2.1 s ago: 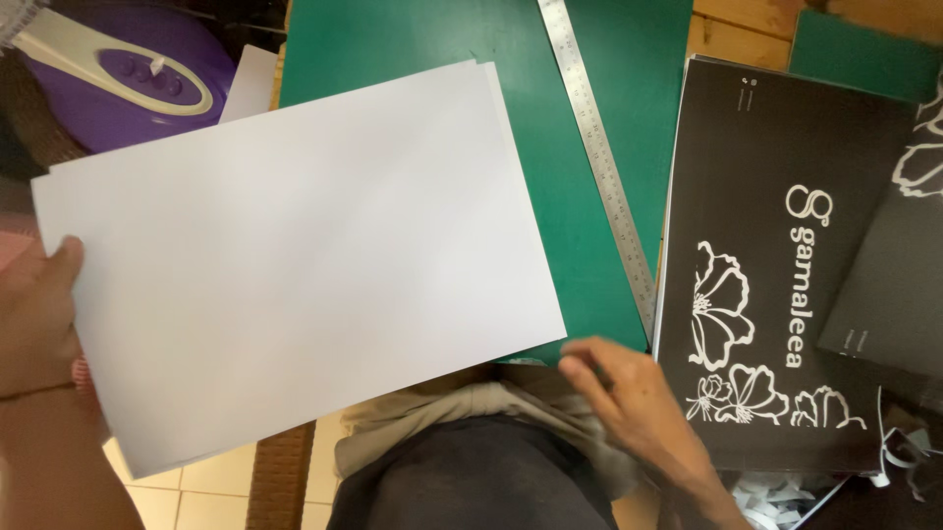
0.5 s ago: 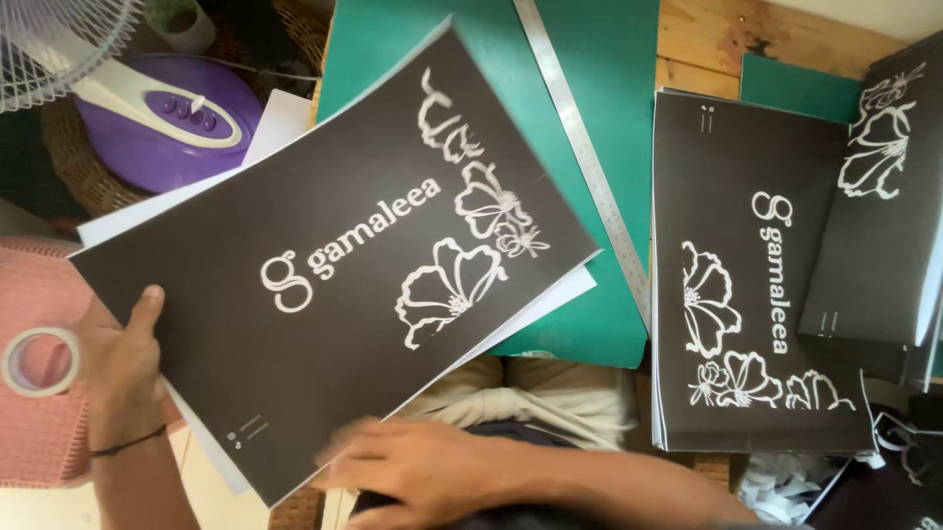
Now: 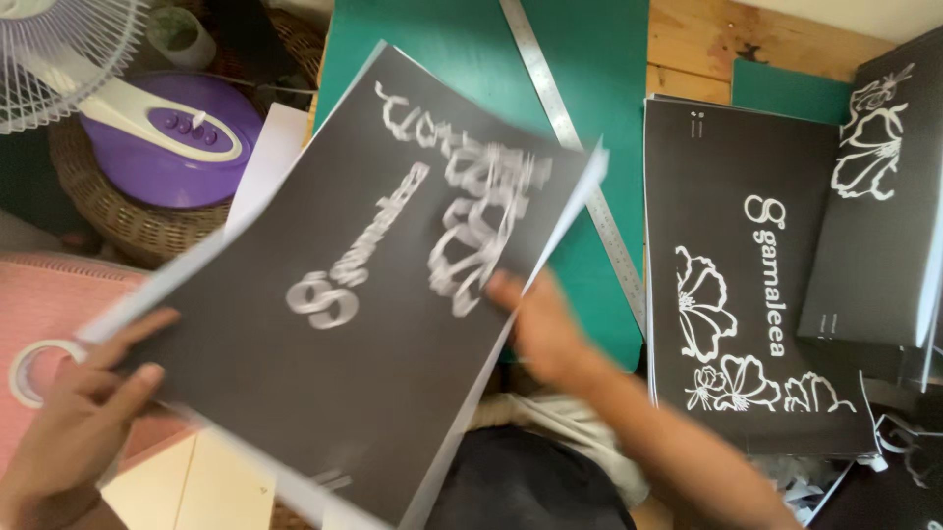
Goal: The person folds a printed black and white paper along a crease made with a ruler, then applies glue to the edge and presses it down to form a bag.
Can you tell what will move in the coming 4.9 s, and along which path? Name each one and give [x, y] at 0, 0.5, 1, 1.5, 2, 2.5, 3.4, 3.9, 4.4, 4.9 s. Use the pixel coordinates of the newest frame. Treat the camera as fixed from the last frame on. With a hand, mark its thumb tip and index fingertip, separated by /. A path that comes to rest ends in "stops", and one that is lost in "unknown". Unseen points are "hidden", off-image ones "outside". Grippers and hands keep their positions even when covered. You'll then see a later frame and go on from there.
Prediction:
black and white printed paper sheets: [361, 272] [450, 229] [559, 320] [567, 365] [553, 306] [442, 268] [450, 250] [459, 244] [456, 233] [457, 226]
left hand: [157, 363]/[162, 314] [122, 68]/outside [71, 143]/[89, 69] outside/[97, 156] outside [294, 81]/[295, 97] [312, 61]/[331, 73] [339, 49]/[338, 46] [386, 75]/[381, 67] [391, 108]/[380, 69]
right hand: [494, 283]/[484, 266] [647, 241]/[652, 181] outside outside outside [497, 69]/[503, 72] [533, 69]/[533, 78] [417, 58]/[413, 49] [407, 79]/[402, 68] [411, 89]/[397, 67]

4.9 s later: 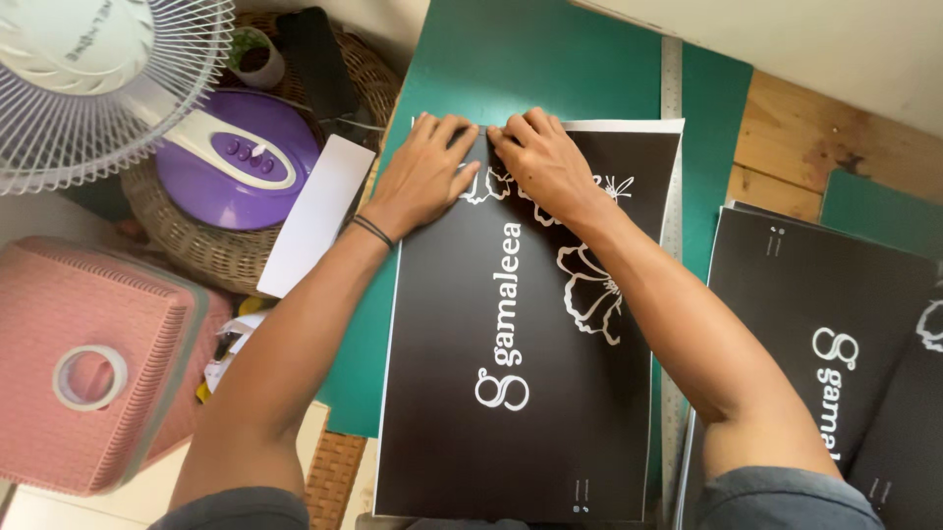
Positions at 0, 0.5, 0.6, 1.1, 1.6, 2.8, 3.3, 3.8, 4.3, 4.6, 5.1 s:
black and white printed paper sheets: [523, 306] [512, 304] [510, 303] [506, 298] [507, 297] [505, 298] [503, 292] [510, 291] [511, 292] [510, 290] [518, 307]
white tape backing strip: hidden hidden hidden hidden hidden hidden hidden hidden [443, 93] [803, 182] hidden
left hand: [476, 171]/[473, 129] [475, 174]/[459, 126] [474, 174]/[457, 126] [471, 167]/[454, 122] [472, 170]/[448, 121] [447, 179]/[419, 133] [445, 181]/[413, 136] [448, 182]/[413, 136] [449, 182]/[420, 137] [454, 178]/[420, 134] [465, 175]/[432, 140]
right hand: [501, 154]/[491, 130] [520, 159]/[500, 134] [522, 156]/[504, 133] [530, 147]/[526, 128] [567, 161]/[557, 140] [548, 158]/[531, 122] [409, 100]/[416, 94] [411, 100]/[426, 95] [442, 91]/[445, 88] [739, 281]/[743, 269] [890, 517]/[895, 509]

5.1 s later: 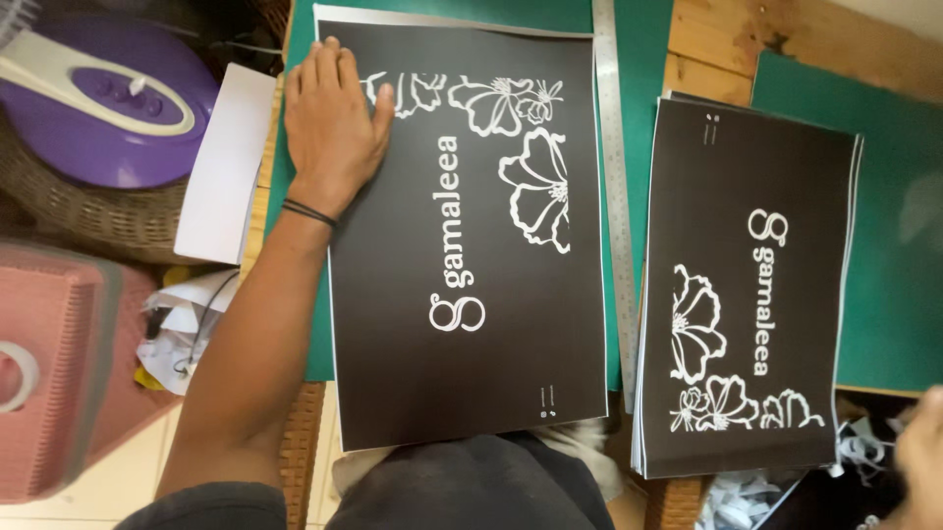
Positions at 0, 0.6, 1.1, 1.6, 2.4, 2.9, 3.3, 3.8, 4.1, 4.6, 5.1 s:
black and white printed paper sheets: [466, 228] [468, 239] [457, 235] [467, 236] [480, 222] [467, 55] [450, 218] [466, 218] [478, 223] stops
left hand: [388, 88]/[345, 50] [383, 79]/[345, 35] [387, 88]/[381, 43] [394, 86]/[368, 38] [344, 43]/[302, 1] [326, 43]/[303, 5] [344, 64]/[345, 46] [341, 63]/[325, 32] [360, 69]/[336, 34] [404, 38]/[398, 32] [410, 86]/[394, 39]
right hand: [807, 370]/[811, 363] [408, 62]/[414, 24] [445, 67]/[452, 59] [552, 67]/[559, 61] [513, 19]/outside outside [497, 397]/[474, 364] outside [430, 21]/[430, 25] [426, 43]/[422, 32] [436, 64]/[416, 38]

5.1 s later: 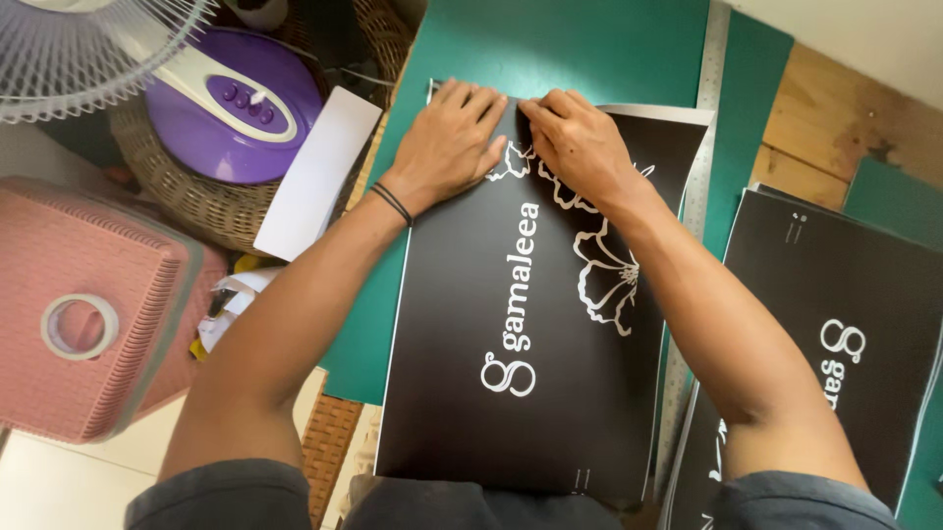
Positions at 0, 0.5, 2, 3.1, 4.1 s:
black and white printed paper sheets: [538, 287] [535, 291] [536, 279] [540, 266] [552, 261]
white tape backing strip: hidden hidden hidden [499, 73] [766, 142]
left hand: [503, 142]/[499, 96] [505, 153]/[498, 102] [487, 146]/[458, 100] [481, 139]/[457, 103] [494, 139]/[467, 94]
right hand: [534, 125]/[521, 99] [573, 135]/[564, 115] [654, 147]/[666, 133] [457, 53]/[469, 49] [833, 205]/[828, 181]

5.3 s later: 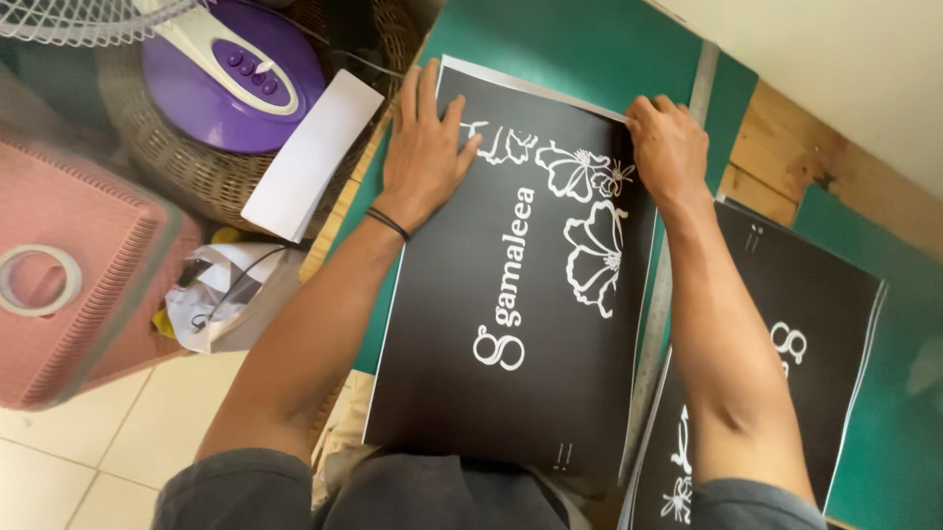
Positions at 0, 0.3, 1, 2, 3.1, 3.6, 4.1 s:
black and white printed paper sheets: [523, 265] [522, 263] [518, 267] [526, 271] [521, 267] [500, 236] [506, 207]
steel ruler: [666, 258] [666, 258] [666, 258] [666, 258] [666, 258] [649, 243] [542, 226]
left hand: [478, 141]/[455, 99] [482, 139]/[456, 89] [476, 143]/[459, 80] [494, 128]/[492, 79] [493, 129]/[480, 78] [559, 152]/[553, 80] [558, 123]/[562, 69]
right hand: [630, 119]/[634, 116] [633, 118]/[635, 114] [511, 98]/[519, 89] [642, 154]/[651, 146] [627, 305]/[648, 264] [626, 469]/[642, 401] [519, 396]/[541, 347]

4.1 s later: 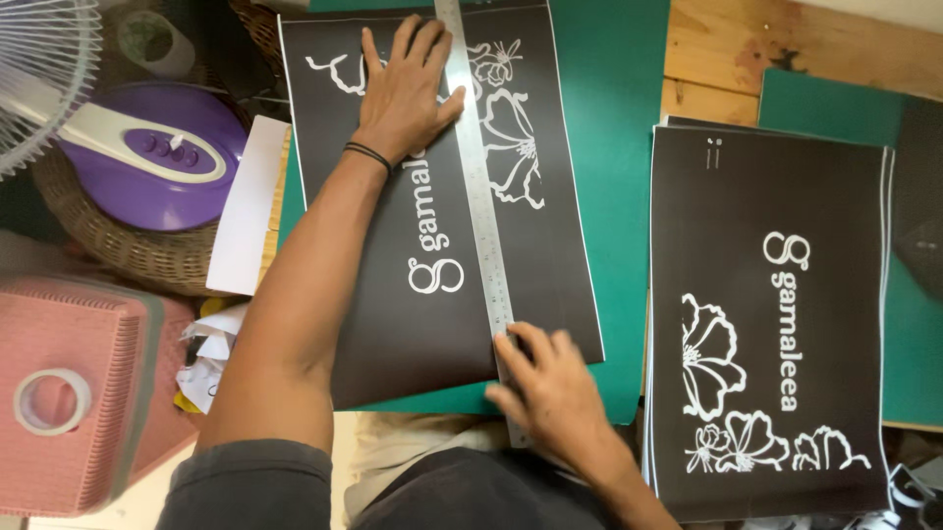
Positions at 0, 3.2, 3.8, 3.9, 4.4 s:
black and white printed paper sheets: [442, 199] [456, 215] stops
steel ruler: [480, 206] [485, 231] [486, 237] stops
left hand: [460, 94]/[443, 36] [475, 222]/[453, 127] [476, 226]/[448, 135] [476, 225]/[448, 140] [476, 228]/[454, 104]
right hand: [491, 392]/[500, 336] [494, 363]/[511, 325] [490, 371]/[507, 329] [490, 370]/[508, 327] [665, 331]/[617, 300]

